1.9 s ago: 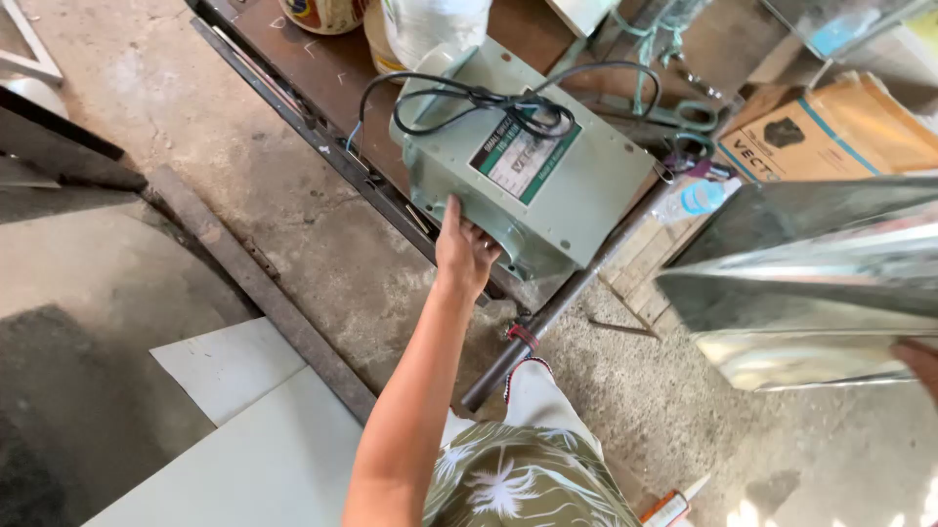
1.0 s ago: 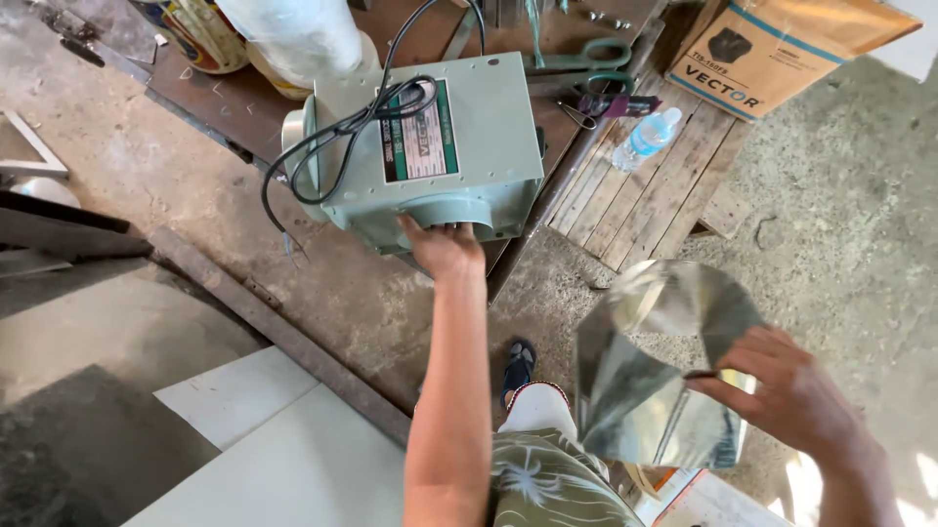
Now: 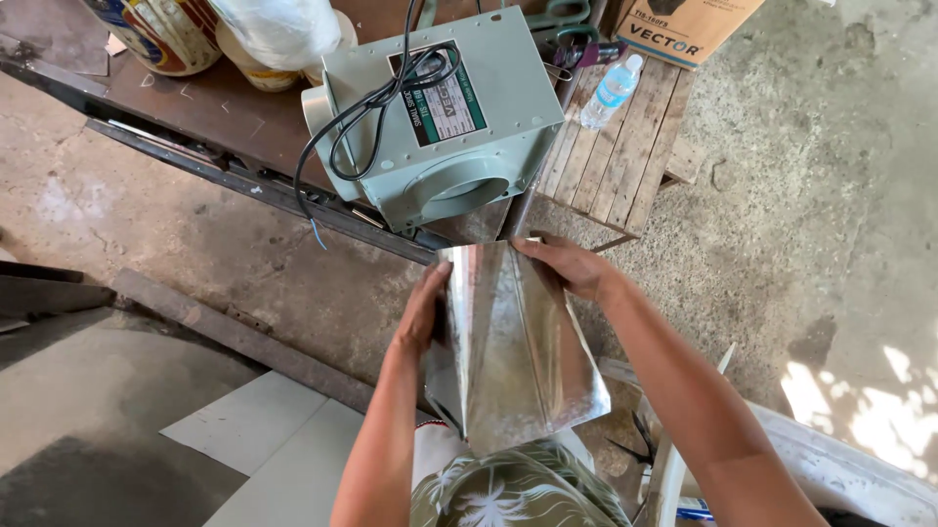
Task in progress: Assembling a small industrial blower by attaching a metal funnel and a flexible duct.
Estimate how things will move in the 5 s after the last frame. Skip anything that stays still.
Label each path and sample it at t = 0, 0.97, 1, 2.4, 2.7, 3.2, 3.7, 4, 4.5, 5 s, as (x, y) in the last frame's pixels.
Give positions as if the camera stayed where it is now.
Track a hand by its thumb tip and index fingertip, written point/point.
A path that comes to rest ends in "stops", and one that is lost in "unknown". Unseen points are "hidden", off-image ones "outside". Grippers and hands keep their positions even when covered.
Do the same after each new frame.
shiny sheet-metal funnel: (510, 344) (519, 308) (522, 307) (509, 276) (508, 279) (511, 285) (515, 285) (513, 292) (511, 303) (508, 293)
left hand: (448, 265)/(449, 261) (428, 239)/(462, 245) (429, 237)/(462, 244) (453, 234)/(453, 228) (455, 242)/(458, 237) (450, 255)/(452, 251) (454, 235)/(455, 232) (447, 211)/(445, 212) (439, 208)/(445, 213) (436, 203)/(453, 223)
right hand: (522, 243)/(524, 240) (504, 195)/(502, 190) (505, 193)/(499, 189) (519, 207)/(509, 201) (523, 214)/(512, 211) (522, 219)/(512, 216) (519, 196)/(499, 202) (510, 187)/(494, 184) (502, 192)/(483, 199) (498, 187)/(476, 199)

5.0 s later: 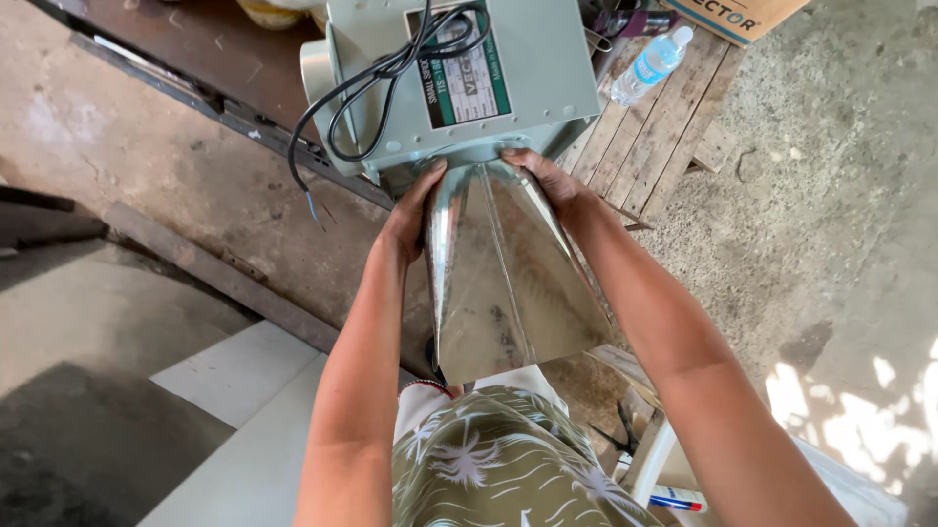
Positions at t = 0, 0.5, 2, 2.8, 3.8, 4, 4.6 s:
shiny sheet-metal funnel: (510, 274) (509, 279) (508, 281) (509, 282) (510, 318) (528, 372) (621, 328)
left hand: (441, 165)/(458, 190) (437, 164)/(454, 175) (437, 166)/(449, 178) (437, 165)/(450, 177) (441, 198)/(450, 210) (458, 241)/(468, 255) (699, 303)/(673, 217)
right hand: (513, 154)/(486, 165) (510, 155)/(486, 163) (513, 150)/(490, 168) (511, 148)/(485, 167) (521, 185)/(498, 201) (543, 230)/(516, 245) (723, 298)/(698, 271)

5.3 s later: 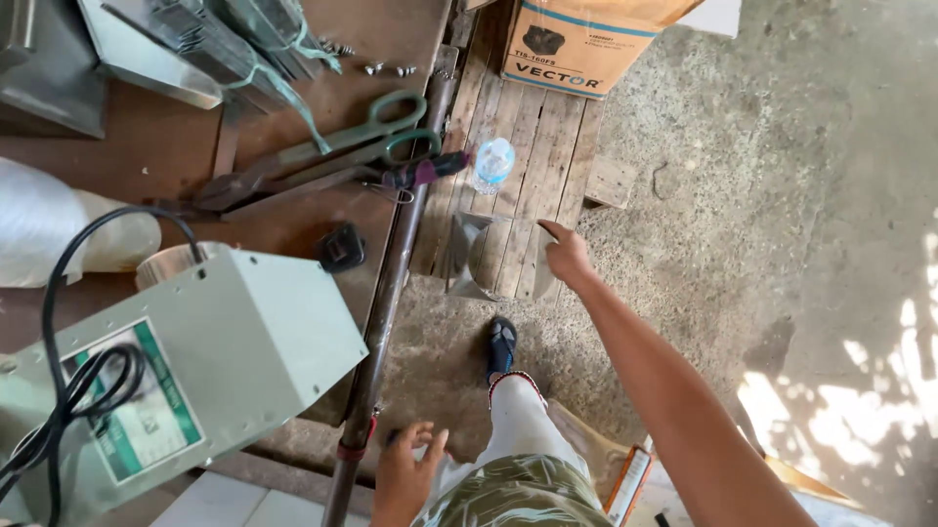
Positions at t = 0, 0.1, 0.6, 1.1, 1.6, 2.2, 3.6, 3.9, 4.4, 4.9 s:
shiny sheet-metal funnel: (498, 258) (496, 261) (496, 261) (496, 261) (496, 261) (496, 261) (496, 261) (496, 261) (500, 267) (517, 269)
black tape measure with yellow blade: (342, 247) (342, 247) (344, 271) (452, 339) (532, 352) (558, 287) (552, 265) (550, 266) (563, 327) (563, 325)
left hand: (443, 435)/(427, 427) (444, 431)/(428, 424) (443, 403)/(430, 395) (430, 367)/(449, 365) (506, 345)/(510, 345) (464, 260)/(455, 262) (493, 286)/(476, 284) (459, 266)/(452, 274) (499, 313)/(495, 313) (514, 281)/(499, 279)
right hand: (555, 248)/(542, 221) (542, 238)/(530, 215) (381, 281)/(349, 241) (428, 365)/(442, 306) (524, 369)/(526, 332) (563, 280)/(565, 282) (563, 261)/(564, 262) (559, 260)/(559, 260) (564, 314)/(560, 323) (565, 319)/(567, 328)

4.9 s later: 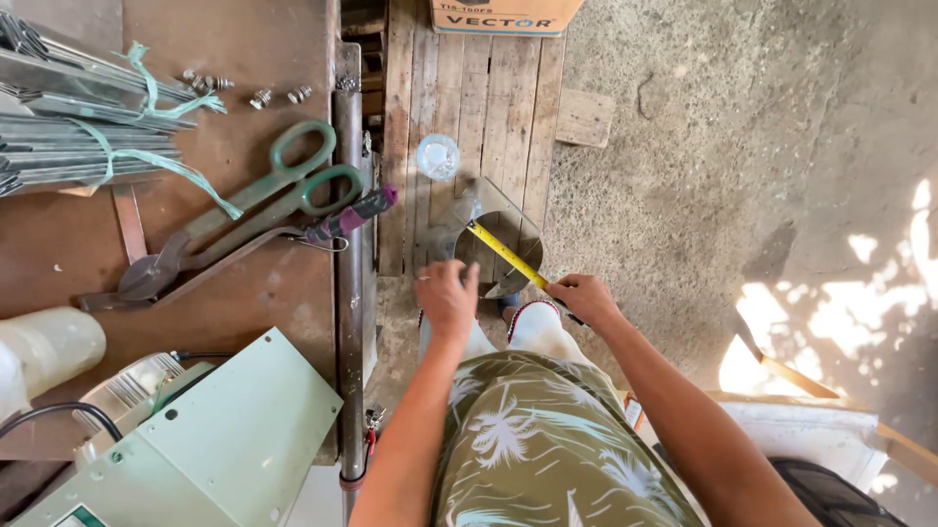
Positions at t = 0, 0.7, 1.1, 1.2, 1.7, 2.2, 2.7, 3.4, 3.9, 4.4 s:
black tape measure with yellow blade: (551, 290) (544, 291) (545, 290) (544, 290) (547, 290) (560, 290) (542, 292) (541, 287) (541, 290) (560, 269)
left hand: (482, 269)/(466, 272) (460, 239)/(461, 227) (460, 237)/(460, 226) (459, 238)/(460, 226) (459, 235)/(455, 228) (418, 237)/(416, 240) (459, 238)/(459, 223) (455, 240)/(455, 226) (456, 241)/(455, 227) (446, 238)/(444, 232)
right hand: (549, 289)/(555, 293) (545, 291)/(551, 295) (543, 291)/(550, 294) (543, 290)/(550, 294) (543, 292)/(551, 296) (555, 280)/(557, 288) (538, 291)/(544, 295) (538, 288)/(546, 292) (537, 290)/(545, 295) (553, 268)/(563, 271)

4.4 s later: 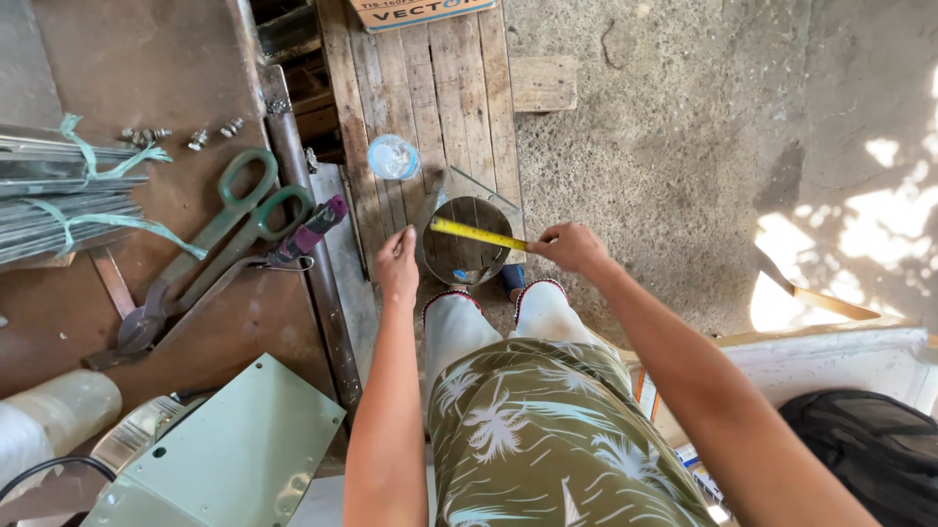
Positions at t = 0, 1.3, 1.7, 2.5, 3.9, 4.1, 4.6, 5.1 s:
shiny sheet-metal funnel: (469, 231) (469, 231) (469, 231) (469, 231) (461, 242) (465, 231) (492, 254) (475, 284)
black tape measure with yellow blade: (533, 247) (517, 218) (520, 235) (520, 220) (530, 180) (626, 214) (667, 297) (650, 311)
left hand: (414, 234)/(412, 228) (439, 280)/(437, 276) (418, 254)/(414, 249) (425, 270)/(421, 268) (486, 300)/(466, 312) (528, 246)/(502, 244) (440, 281)/(446, 285) (395, 333)/(413, 339)
right hand: (525, 247)/(538, 248) (514, 222)/(525, 215) (516, 238)/(532, 232) (509, 222)/(523, 215) (530, 186)/(538, 180) (620, 214)/(622, 215) (666, 287)/(659, 292) (646, 296)/(638, 295)

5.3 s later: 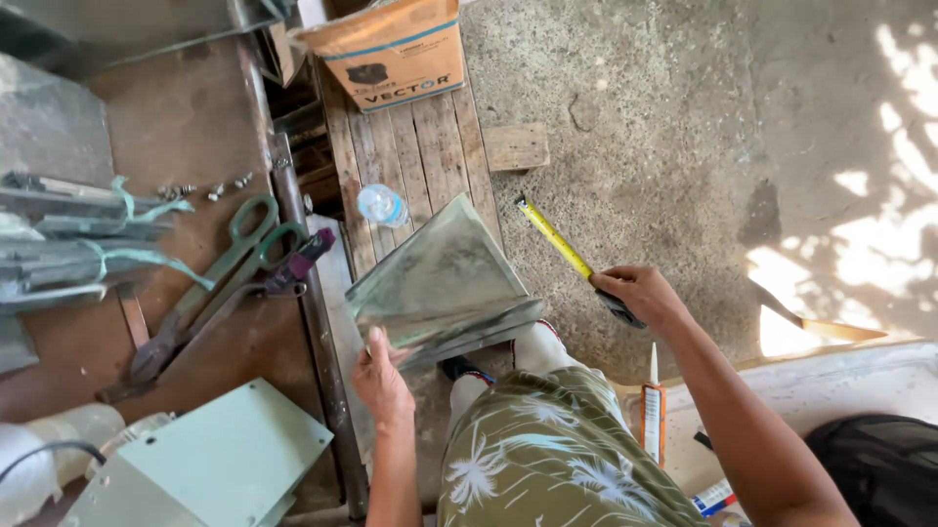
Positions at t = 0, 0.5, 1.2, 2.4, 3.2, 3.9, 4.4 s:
black tape measure with yellow blade: (608, 296) (614, 309) (554, 308) (558, 310) (555, 313) stops
left hand: (374, 333)/(392, 343) (360, 321)/(381, 328) (356, 331)/(380, 330) (343, 340)/(369, 351) (339, 344)/(367, 349) (343, 351)/(369, 340) (341, 350)/(368, 347)
right hand: (598, 279)/(599, 283) (607, 295)/(604, 298) (550, 308)/(558, 304) (553, 316)/(557, 309) (550, 318)/(554, 311) stops

